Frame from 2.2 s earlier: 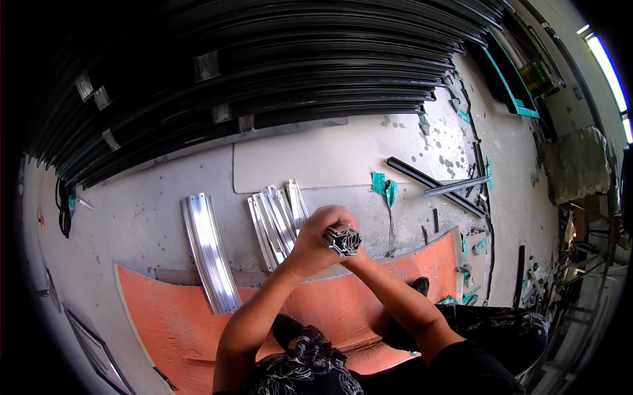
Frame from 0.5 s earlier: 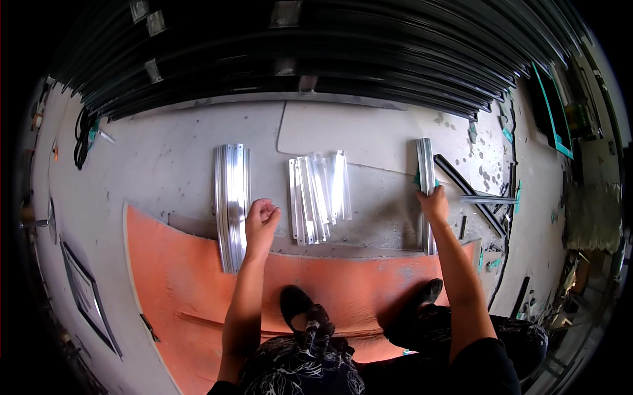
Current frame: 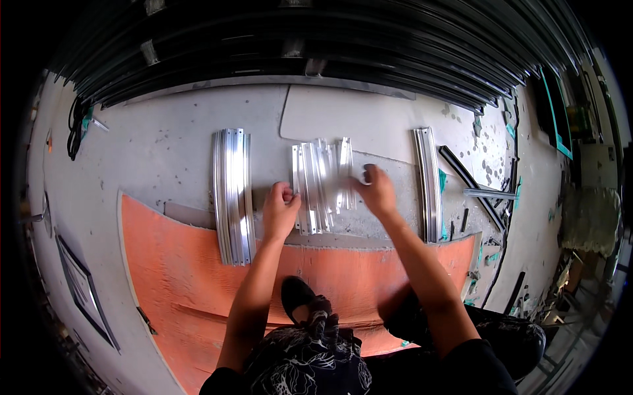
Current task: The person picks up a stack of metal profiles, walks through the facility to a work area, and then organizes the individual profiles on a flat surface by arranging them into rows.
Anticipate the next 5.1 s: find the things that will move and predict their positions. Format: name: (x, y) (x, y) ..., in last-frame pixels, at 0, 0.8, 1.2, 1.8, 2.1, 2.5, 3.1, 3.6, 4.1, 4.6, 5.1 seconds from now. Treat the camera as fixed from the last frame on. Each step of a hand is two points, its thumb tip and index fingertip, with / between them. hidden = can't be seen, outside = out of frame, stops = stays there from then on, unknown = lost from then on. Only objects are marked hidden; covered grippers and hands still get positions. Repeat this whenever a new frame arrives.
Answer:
bundle of short silver metal profiles: (339, 176) (337, 176) (332, 177) (333, 169) (338, 171) (364, 174) (353, 184) (343, 195) (365, 201) (367, 217) (366, 214)
left hand: (298, 193)/(287, 184) (306, 177)/(296, 175) (316, 172)/(299, 162) (293, 164)/(285, 165) (321, 162)/(308, 161) (319, 164)/(310, 163) (311, 158)/(307, 156) (333, 177)/(338, 173) (378, 220)/(369, 182) (378, 224)/(376, 203) (379, 229)/(371, 207)
right hand: (351, 179)/(369, 165) (331, 177)/(349, 168) (325, 177)/(340, 172) (326, 175)/(339, 167) (330, 176)/(340, 169) (353, 176)/(361, 170) (348, 184)/(357, 174) (333, 193)/(336, 183) (350, 206)/(352, 192) (354, 210)/(356, 194) (348, 211)/(351, 194)

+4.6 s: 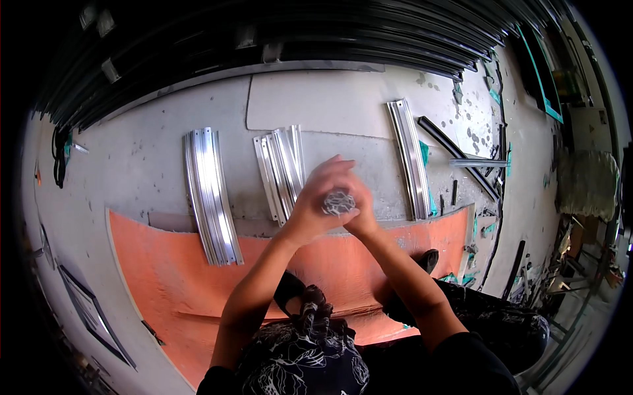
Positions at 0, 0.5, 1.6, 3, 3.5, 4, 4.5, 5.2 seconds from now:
bundle of short silver metal profiles: (338, 201) (338, 198) (342, 139) (393, 204) (419, 205) (418, 183) (381, 191) (370, 183)
left hand: (355, 207)/(350, 184) (357, 212)/(346, 189) (367, 97)/(350, 112) (375, 185)/(375, 185) (400, 183)/(396, 184) (406, 169)/(400, 171) (354, 156)/(360, 168) (358, 160)/(359, 170)
right hand: (329, 194)/(329, 177) (325, 195)/(325, 178) (381, 165)/(355, 177) (386, 166)/(380, 166) (395, 174)/(389, 174) (406, 177)/(399, 177) (401, 179)/(393, 182) (390, 182)/(380, 180)

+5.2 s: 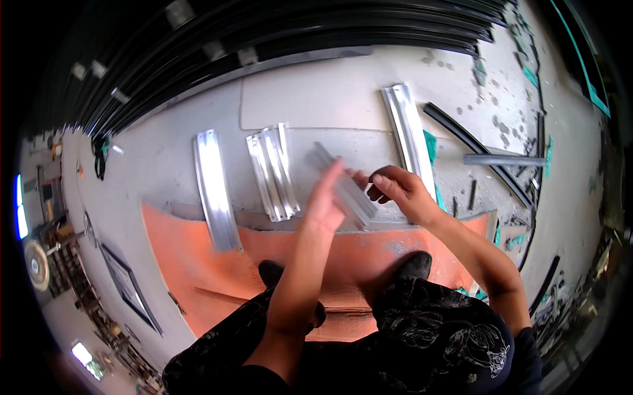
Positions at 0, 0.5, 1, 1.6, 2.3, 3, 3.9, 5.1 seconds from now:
bundle of short silver metal profiles: (344, 186) (337, 145) (333, 128) stops
bundle of short silver metal profiles: (273, 173) (273, 173) (273, 159) (276, 159) (335, 191) (340, 203) (343, 192) (342, 195)
left hand: (341, 158)/(347, 169) (325, 164)/(289, 155) (290, 175)/(263, 168) (290, 176)/(271, 172) (341, 184)/(319, 165) (345, 188)/(335, 178) (358, 202)/(350, 171) (366, 209)/(362, 179)
right hand: (376, 183)/(371, 180) (346, 171)/(356, 153) (344, 140)/(363, 138) (357, 134)/(366, 126) (310, 203)/(311, 170) (324, 234)/(326, 189) (351, 210)/(353, 167) (361, 132)/(372, 116)

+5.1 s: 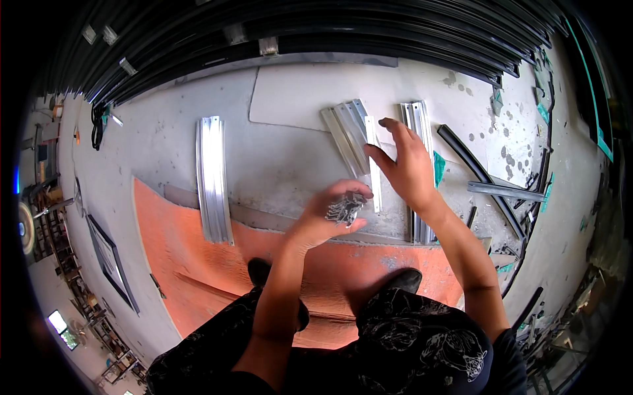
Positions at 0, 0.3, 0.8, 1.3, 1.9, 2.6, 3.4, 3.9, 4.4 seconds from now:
bundle of short silver metal profiles: (345, 207) (348, 208) (355, 205) (355, 208) (353, 207) (347, 184) (314, 196) (337, 204) (300, 189)
single silver metal profile: (374, 163) (384, 151) stops
left hand: (366, 224)/(365, 193) (364, 224)/(356, 183) (364, 228)/(361, 182) (360, 228)/(360, 182) (360, 224)/(358, 181) (340, 190)/(343, 181) (327, 184)/(324, 180) (331, 190)/(338, 187) (312, 181)/(312, 182)
right hand: (372, 145)/(385, 131) (351, 232)/(356, 188) (370, 220)/(376, 197) (355, 223)/(363, 199) (359, 214)/(368, 199) (348, 190)/(353, 176) (342, 144)/(361, 135) (339, 171)/(352, 167) (348, 128)/(363, 124)

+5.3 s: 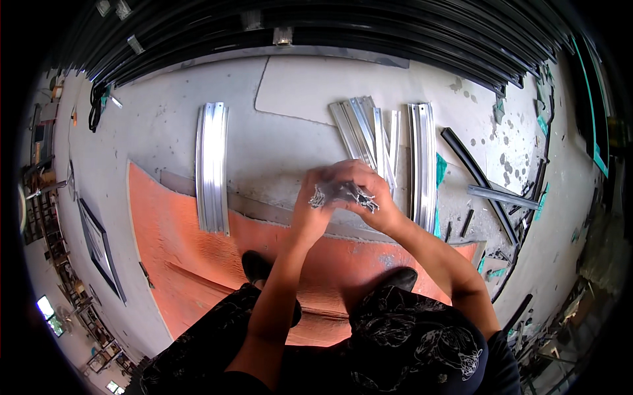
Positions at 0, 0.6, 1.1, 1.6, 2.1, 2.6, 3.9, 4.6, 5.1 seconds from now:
bundle of short silver metal profiles: (341, 196) (341, 196) (328, 197) (322, 196) (324, 197) (310, 191) (343, 198) stops
left hand: (336, 192)/(331, 172) (354, 195)/(343, 170) (353, 192)/(344, 169) (346, 191)/(348, 167) (345, 195)/(343, 173) (335, 191)/(337, 176) (361, 187)/(359, 169) (348, 193)/(351, 177) (350, 198)/(339, 176)
right hand: (332, 205)/(338, 182) (327, 213)/(336, 157) (349, 213)/(345, 179) (396, 165)/(395, 153) (347, 185)/(347, 175) (401, 122)/(400, 123) (363, 156)/(338, 151) (343, 165)/(328, 165) (331, 223)/(329, 171)

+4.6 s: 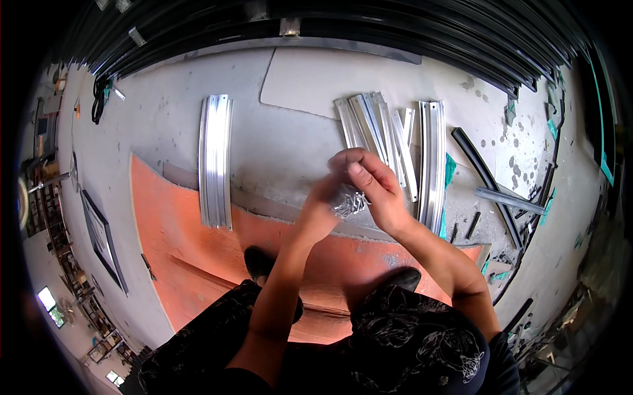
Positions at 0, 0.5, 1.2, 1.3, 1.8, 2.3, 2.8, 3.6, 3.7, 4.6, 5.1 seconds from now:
bundle of short silver metal profiles: (349, 200) (349, 199) (371, 191) (371, 192) (363, 194) (363, 204) (352, 203) (281, 142) (279, 147) (288, 152) (288, 152)
single silver metal profile: hidden hidden hidden hidden hidden (318, 159) (356, 156) (356, 156) (356, 156) (356, 156) (349, 154)
left hand: (355, 193)/(358, 177) (357, 198)/(347, 174) (349, 190)/(340, 172) (350, 192)/(340, 171) (298, 185)/(307, 164) (285, 94)/(291, 107) (346, 168)/(343, 158) (293, 125)/(274, 119) (294, 126)/(270, 118) (366, 175)/(341, 164) (349, 176)/(337, 170)
right hand: (351, 165)/(335, 164) (337, 224)/(337, 171) (350, 206)/(350, 179) (351, 206)/(350, 178) (344, 205)/(346, 181) (341, 210)/(350, 205) (336, 212)/(345, 202) (343, 233)/(343, 224) (344, 231)/(343, 221) (390, 171)/(414, 139) (408, 164)/(414, 169)

